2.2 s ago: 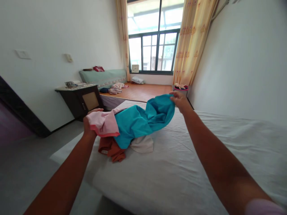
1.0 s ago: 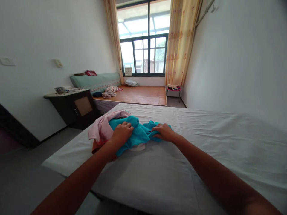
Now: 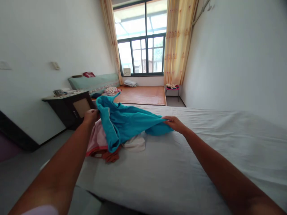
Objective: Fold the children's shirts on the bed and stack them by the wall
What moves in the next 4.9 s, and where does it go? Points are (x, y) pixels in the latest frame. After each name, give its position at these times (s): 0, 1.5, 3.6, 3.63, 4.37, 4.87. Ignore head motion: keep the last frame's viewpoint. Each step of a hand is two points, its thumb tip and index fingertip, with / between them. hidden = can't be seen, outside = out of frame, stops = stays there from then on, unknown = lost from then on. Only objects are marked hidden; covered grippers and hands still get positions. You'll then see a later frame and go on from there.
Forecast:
turquoise child's shirt: (128, 122) (210, 132) (191, 131) (191, 131) (189, 151) (187, 153)
pink shirt with green stripes: (96, 137) (105, 126) stops
rust-orange garment: (109, 156) (101, 145) (104, 145) stops
cream garment: (135, 143) (119, 139) (127, 137) stops
left hand: (100, 108)/(99, 111) (124, 135)/(128, 132) (166, 132)/(167, 131) (164, 130)/(165, 129) (147, 118)/(144, 117) (147, 123)/(146, 122)
right hand: (165, 122)/(162, 123) (190, 138)/(187, 136) (219, 133)/(222, 131) (221, 132)/(224, 131) (218, 125)/(215, 124) (205, 115)/(205, 115)

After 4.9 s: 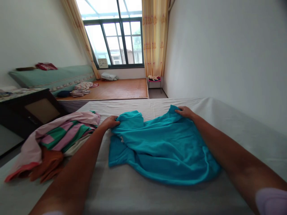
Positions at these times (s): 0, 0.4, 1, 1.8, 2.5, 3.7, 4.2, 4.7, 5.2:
turquoise child's shirt: (161, 146) (167, 133) (170, 142) (160, 145) (158, 140) (165, 142) (163, 130) (163, 131) (160, 132)
left hand: (119, 122)/(119, 120) (127, 98)/(124, 94) (127, 135)/(129, 127) (77, 159)/(81, 155) unknown

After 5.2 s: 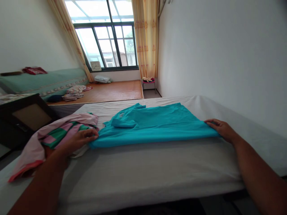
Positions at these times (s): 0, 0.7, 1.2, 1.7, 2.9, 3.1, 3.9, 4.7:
turquoise child's shirt: (155, 127) (155, 130) (155, 128) (155, 130) (159, 138) (160, 137) (159, 132) (155, 133)
left hand: (100, 137)/(100, 138) (122, 120)/(124, 120) (134, 127)/(137, 124) (130, 128)/(132, 124) (134, 109)/(132, 107) (131, 104)/(129, 103) (121, 127)/(123, 128) (134, 136)/(137, 132)
right hand: (207, 124)/(205, 124) (165, 127)/(163, 126) (160, 135)/(154, 129) (181, 120)/(180, 116) (176, 106)/(175, 105) (178, 104)/(178, 104) (197, 117)/(192, 116) (174, 120)/(171, 118)

